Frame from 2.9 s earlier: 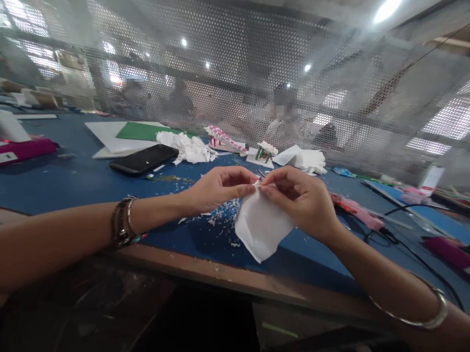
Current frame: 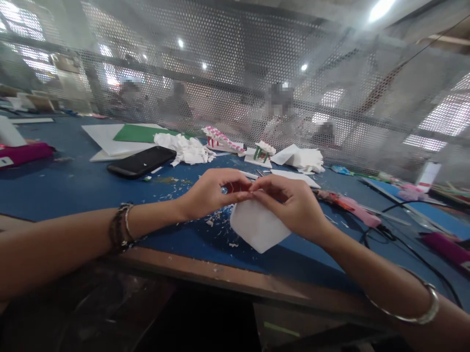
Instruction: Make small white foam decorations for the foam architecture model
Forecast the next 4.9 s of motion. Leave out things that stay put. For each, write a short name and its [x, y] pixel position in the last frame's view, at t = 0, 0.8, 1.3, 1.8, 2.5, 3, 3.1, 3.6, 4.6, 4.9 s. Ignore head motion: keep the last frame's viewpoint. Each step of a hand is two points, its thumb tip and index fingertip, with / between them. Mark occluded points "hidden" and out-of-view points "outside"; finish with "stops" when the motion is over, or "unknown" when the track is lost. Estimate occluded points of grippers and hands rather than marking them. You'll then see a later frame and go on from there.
thin white sheet: [258, 224] [255, 228] [257, 226] [251, 218] [250, 217] [250, 216] [249, 216] [249, 214] [247, 210] [247, 216]
right hand: [255, 193]/[251, 195] [262, 194]/[250, 198] [257, 196]/[250, 195] [257, 191]/[255, 193] [255, 189]/[257, 192] [260, 187]/[261, 190] [259, 187]/[261, 191] [258, 187]/[258, 191] [256, 195]/[253, 190] [255, 195]/[251, 194]

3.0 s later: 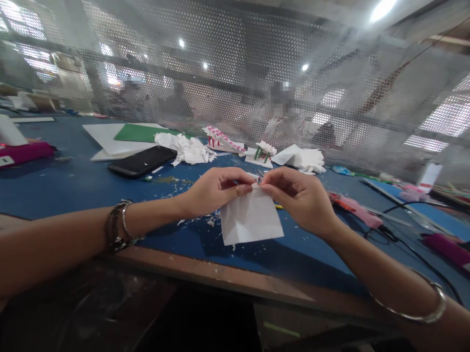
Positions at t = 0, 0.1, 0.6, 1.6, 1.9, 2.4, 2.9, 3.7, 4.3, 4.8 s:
right hand: [261, 187]/[262, 191] [260, 187]/[262, 191] [259, 188]/[259, 191] [257, 195]/[255, 190] [256, 196]/[252, 195] [261, 191]/[258, 193] [258, 194]/[252, 192] [257, 191]/[259, 194] [259, 189]/[260, 193] [261, 188]/[268, 191]

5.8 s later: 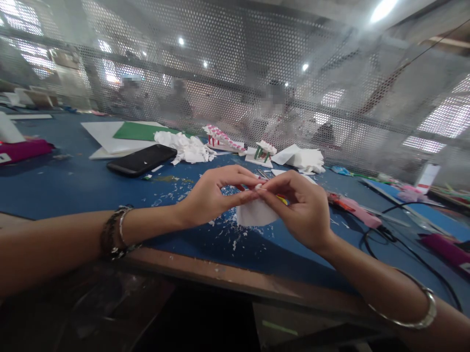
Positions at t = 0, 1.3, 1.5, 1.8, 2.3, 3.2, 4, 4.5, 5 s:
thin white sheet: [256, 209] [252, 219] [249, 221] [252, 219] [259, 223] [252, 214] [249, 212] [258, 210] [257, 202]
left hand: [258, 194]/[264, 191] [255, 193]/[251, 190] [254, 193]/[249, 192] [252, 195]/[249, 195] [257, 199]/[255, 200] [253, 190]/[255, 191] [255, 194]/[251, 192] [254, 192]/[265, 189] [252, 190]/[257, 186]
right hand: [260, 192]/[263, 193] [261, 196]/[258, 195] [258, 199]/[253, 195] [258, 196]/[254, 197] [257, 193]/[261, 198] [261, 190]/[263, 193] [259, 197]/[267, 199] [263, 196]/[265, 202] [259, 192]/[259, 194]

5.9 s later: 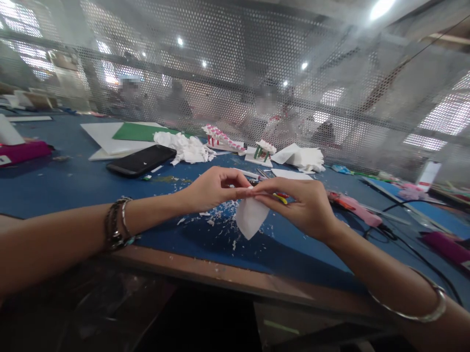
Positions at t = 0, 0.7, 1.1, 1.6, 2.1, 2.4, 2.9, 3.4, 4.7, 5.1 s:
thin white sheet: [251, 215] [250, 217] [250, 217] [252, 215] [253, 214] [252, 215] [246, 205] [245, 205] [249, 201] [245, 200]
left hand: [253, 194]/[250, 196] [250, 192]/[251, 196] [252, 194]/[251, 197] [251, 195]/[251, 199] [251, 195]/[250, 197] [253, 204]/[253, 198] [253, 191]/[254, 190] [251, 190]/[256, 189] [254, 195]/[259, 194] [254, 190]/[255, 192]
right hand: [258, 198]/[253, 197] [255, 200]/[250, 197] [254, 194]/[252, 196] [257, 197]/[253, 198] [255, 194]/[258, 195] [252, 195]/[259, 196] [259, 189]/[263, 194] [260, 190]/[264, 194] [258, 194]/[255, 197] [259, 190]/[257, 187]

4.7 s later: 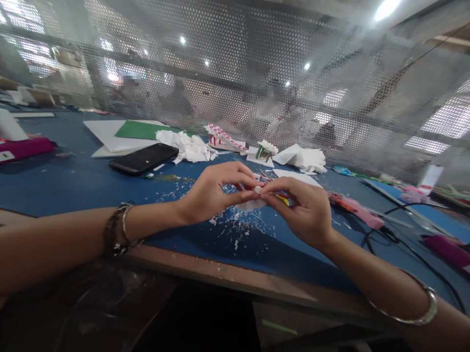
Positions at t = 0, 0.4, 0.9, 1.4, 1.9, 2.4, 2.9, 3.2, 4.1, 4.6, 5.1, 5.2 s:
thin white sheet: [252, 201] [248, 200] [243, 207] [245, 207] [244, 207] [246, 211] [250, 212] [247, 203] [250, 193] [248, 194] [254, 195] [253, 197]
left hand: [258, 195]/[262, 195] [258, 190]/[258, 192] [255, 190]/[252, 195] [255, 192]/[252, 198] [253, 193]/[250, 198] [255, 194]/[255, 200] [259, 201]/[258, 199] [257, 193]/[258, 197] [253, 188]/[258, 188] [256, 188]/[257, 187] [256, 195]/[264, 193] [255, 195]/[264, 193]
right hand: [261, 194]/[259, 197] [263, 190]/[260, 187] [259, 198]/[255, 196] [260, 196]/[258, 198] [259, 202]/[253, 197] [258, 196]/[256, 197] [258, 194]/[257, 197] [260, 193]/[261, 194] [263, 190]/[263, 190] [265, 191]/[264, 191] [261, 194]/[262, 195] [262, 195]/[262, 195]

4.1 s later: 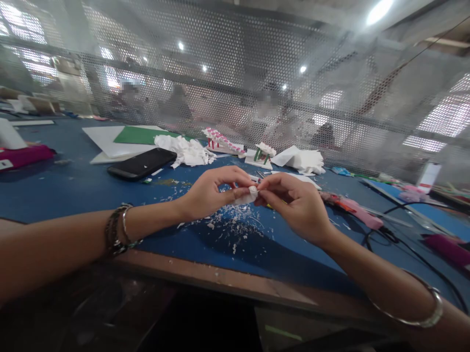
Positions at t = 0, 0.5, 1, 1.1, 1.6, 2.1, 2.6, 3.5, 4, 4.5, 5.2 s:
thin white sheet: [247, 197] [245, 198] [250, 198] [250, 200] [251, 201] [249, 207] [247, 210] [249, 210] [249, 206] [252, 202] [250, 202]
left hand: [249, 191]/[254, 191] [252, 191]/[253, 190] [252, 198]/[261, 195] stops
right hand: [259, 193]/[259, 193] [261, 193]/[260, 194] [257, 197]/[258, 198] [258, 197]/[258, 198] [261, 198]/[263, 199] [260, 202]/[264, 195] [266, 207]/[255, 203] [260, 201]/[262, 199] [260, 194]/[263, 196] [261, 195]/[263, 202] [261, 195]/[266, 201]

